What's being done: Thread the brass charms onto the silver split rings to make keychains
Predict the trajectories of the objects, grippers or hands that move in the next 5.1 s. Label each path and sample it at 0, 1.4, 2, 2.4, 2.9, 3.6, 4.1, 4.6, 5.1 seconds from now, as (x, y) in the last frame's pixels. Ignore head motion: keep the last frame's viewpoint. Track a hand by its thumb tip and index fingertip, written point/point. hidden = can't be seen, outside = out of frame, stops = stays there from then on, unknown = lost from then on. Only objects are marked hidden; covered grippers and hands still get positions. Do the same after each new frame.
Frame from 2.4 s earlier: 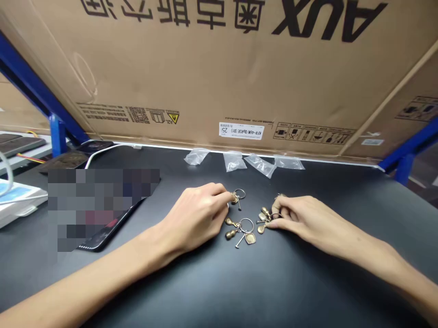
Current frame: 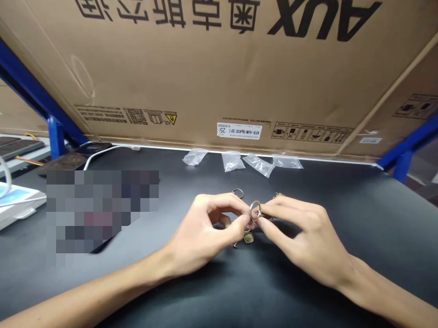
silver split ring: (255, 210) (257, 211) (253, 220) (255, 220) (213, 190) hidden hidden hidden hidden
silver split ring: (244, 224) (244, 224) (244, 224) (244, 224) (244, 224) (245, 221) (253, 210) (252, 208) (254, 204)
bunch of brass charms: (260, 214) (262, 235) (254, 231) (253, 244) (277, 206) hidden hidden hidden hidden
bunch of brass charms: (244, 238) (244, 238) (244, 238) (244, 238) (244, 238) (244, 238) (250, 222) (253, 223) (256, 224)
left hand: (254, 217)/(258, 224) (244, 217)/(241, 225) (247, 213)/(255, 219) (249, 217)/(257, 218) (208, 187)/(216, 191) (233, 214)/(236, 210) (248, 214)/(253, 225) (253, 207)/(252, 223) (253, 209)/(255, 216)
right hand: (262, 221)/(250, 217) (254, 220)/(254, 238) (255, 228)/(263, 246) (252, 234)/(254, 254) (276, 210)/(275, 215) (264, 225)/(255, 228) (262, 211)/(260, 213) (256, 220)/(249, 220) (258, 217)/(250, 221)

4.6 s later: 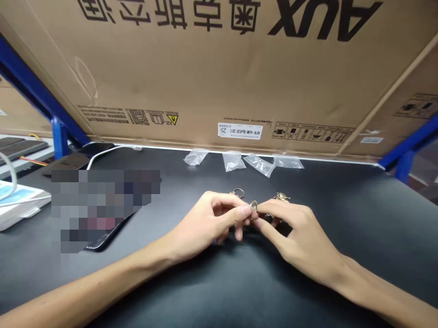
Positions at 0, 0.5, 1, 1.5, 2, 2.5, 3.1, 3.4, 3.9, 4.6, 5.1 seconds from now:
bunch of brass charms: (254, 223) (257, 224) (259, 225) (269, 220) (268, 216) (261, 225) (262, 224) (266, 223) (266, 221) (266, 225) (262, 234)
left hand: (254, 207)/(253, 223) (254, 209)/(256, 216) (249, 219)/(251, 224) (242, 217)/(247, 224) (240, 224)/(240, 230) (247, 225)/(246, 229) (244, 223)/(251, 228) (255, 215)/(256, 224) (254, 217)/(253, 230) (247, 219)/(255, 224) (252, 224)/(255, 219)
right hand: (257, 220)/(250, 220) (259, 217)/(251, 221) (256, 222)/(259, 239) (259, 219)/(258, 230) (268, 219)/(260, 214) (253, 226)/(251, 239) (254, 223)/(258, 239) (256, 224)/(265, 240) (258, 224)/(259, 237) (256, 224)/(259, 241) (256, 231)/(255, 250)

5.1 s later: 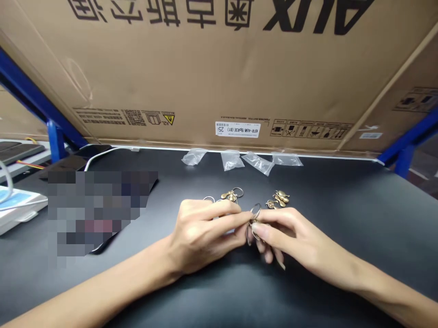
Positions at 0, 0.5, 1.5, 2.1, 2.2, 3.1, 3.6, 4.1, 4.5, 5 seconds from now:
silver split ring: (255, 212) (258, 220) (246, 217) (239, 232) (238, 233) (232, 234) stops
silver split ring: (237, 192) (237, 192) (237, 192) (237, 192) (237, 192) (235, 197) (240, 197) (242, 204) (243, 209) (243, 204)
bunch of brass charms: (259, 234) (256, 234) (258, 235) (264, 218) (265, 219) (261, 225) (261, 225) hidden hidden hidden
bunch of brass charms: (229, 197) (229, 197) (229, 197) (229, 197) (229, 197) (237, 207) (243, 206) (254, 215) (260, 218) (254, 213)
left hand: (250, 223)/(253, 219) (249, 211)/(256, 220) (239, 214)/(252, 218) (233, 228)/(240, 234) (233, 234)/(241, 235) (225, 197)/(235, 193) (236, 200)/(238, 203) (242, 210)/(241, 211) (243, 209)/(241, 221) (238, 204)/(245, 217)
right hand: (254, 231)/(253, 250) (254, 225)/(249, 241) (254, 225)/(254, 249) (270, 222)/(259, 218) (270, 224)/(260, 216) (247, 197)/(243, 195) (239, 208)/(234, 200) (248, 212)/(248, 222) (249, 217)/(251, 226) (251, 213)/(255, 228)

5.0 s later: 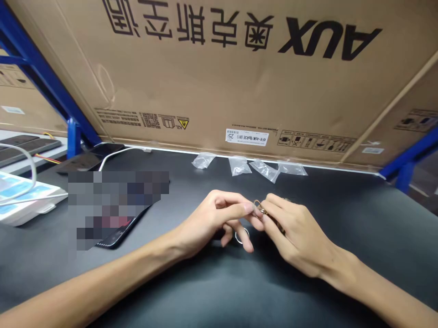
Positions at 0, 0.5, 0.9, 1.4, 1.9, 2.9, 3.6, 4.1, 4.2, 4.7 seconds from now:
silver split ring: (258, 207) (257, 213) (257, 205) (260, 213) (258, 201) (236, 194) (241, 196) stops
bunch of brass charms: (268, 216) (264, 218) (267, 227) (271, 230) (262, 220) (265, 220) (258, 217) stops
left hand: (256, 206)/(261, 219) (257, 211)/(258, 224) (254, 212)/(254, 217) (245, 223)/(250, 221) (252, 204)/(255, 210) (232, 194)/(241, 192) (240, 200)/(242, 201) (215, 172)/(199, 187) stops
right hand: (264, 216)/(267, 230) (264, 219)/(268, 232) (255, 219)/(259, 240) (264, 219)/(279, 252) (261, 214)/(261, 232) (267, 214)/(274, 232) (262, 217)/(256, 207) (300, 185)/(311, 199) (296, 188)/(312, 200) (294, 192)/(310, 204)

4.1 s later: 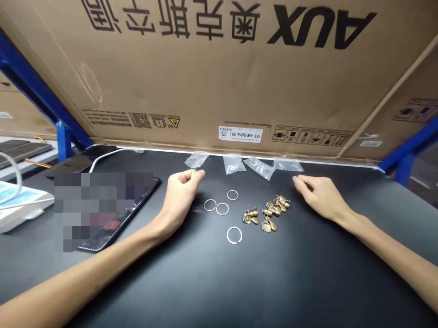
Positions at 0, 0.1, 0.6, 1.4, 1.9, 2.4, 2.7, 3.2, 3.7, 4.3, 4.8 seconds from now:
left hand: (203, 172)/(187, 188) (204, 173)/(185, 186) (203, 175)/(185, 187) (206, 177)/(189, 190) (206, 179)/(189, 189) (209, 181)/(192, 189) (209, 181)/(193, 189) (210, 183)/(193, 189) (211, 184)/(195, 192) (219, 188)/(208, 197) (202, 200)/(201, 209)
right hand: (293, 182)/(305, 196) (290, 185)/(305, 198) (287, 189)/(303, 202) stops

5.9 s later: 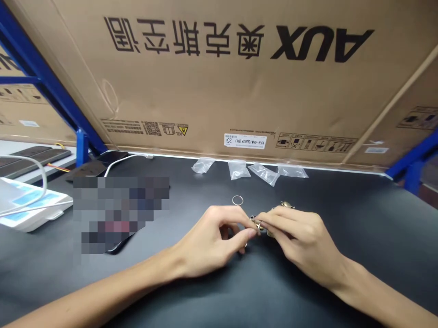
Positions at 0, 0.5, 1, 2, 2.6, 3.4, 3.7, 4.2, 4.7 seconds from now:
silver split ring: (254, 224) (249, 223) (239, 201) (253, 223) (250, 216) (248, 212) stops
bunch of brass charms: hidden hidden (271, 233) (261, 228) (260, 225) (267, 224) (266, 227) stops
left hand: (256, 232)/(255, 247) (248, 228)/(249, 233) (235, 209)/(238, 211) (246, 233)/(250, 238) (246, 220)/(249, 227) (242, 219)/(244, 222) (242, 220)/(244, 223) (242, 220)/(244, 223) (241, 218)/(244, 220)
right hand: (269, 224)/(256, 226) (268, 221)/(257, 213) (274, 227)/(272, 229) (267, 228)/(262, 228) (278, 224)/(264, 220) (275, 218)/(264, 212) (268, 217)/(264, 224) (252, 296)/(235, 275) (249, 287)/(239, 280)

